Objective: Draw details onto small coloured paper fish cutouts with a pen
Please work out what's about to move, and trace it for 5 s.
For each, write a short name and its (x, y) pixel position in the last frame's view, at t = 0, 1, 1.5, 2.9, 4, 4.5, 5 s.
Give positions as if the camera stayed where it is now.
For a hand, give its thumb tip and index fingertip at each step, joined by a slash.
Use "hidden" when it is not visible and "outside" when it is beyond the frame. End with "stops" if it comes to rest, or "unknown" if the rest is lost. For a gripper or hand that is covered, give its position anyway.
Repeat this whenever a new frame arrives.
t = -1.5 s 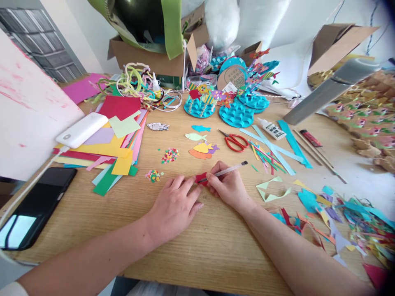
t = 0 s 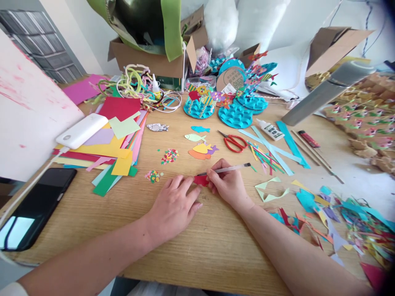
clear pen with black ends: (224, 169) (223, 169) (227, 169) (228, 169) (220, 175) stops
right hand: (206, 171)/(213, 174) (206, 173)/(211, 175) (208, 170)/(214, 173) (209, 167)/(213, 169) (201, 173)/(207, 178) stops

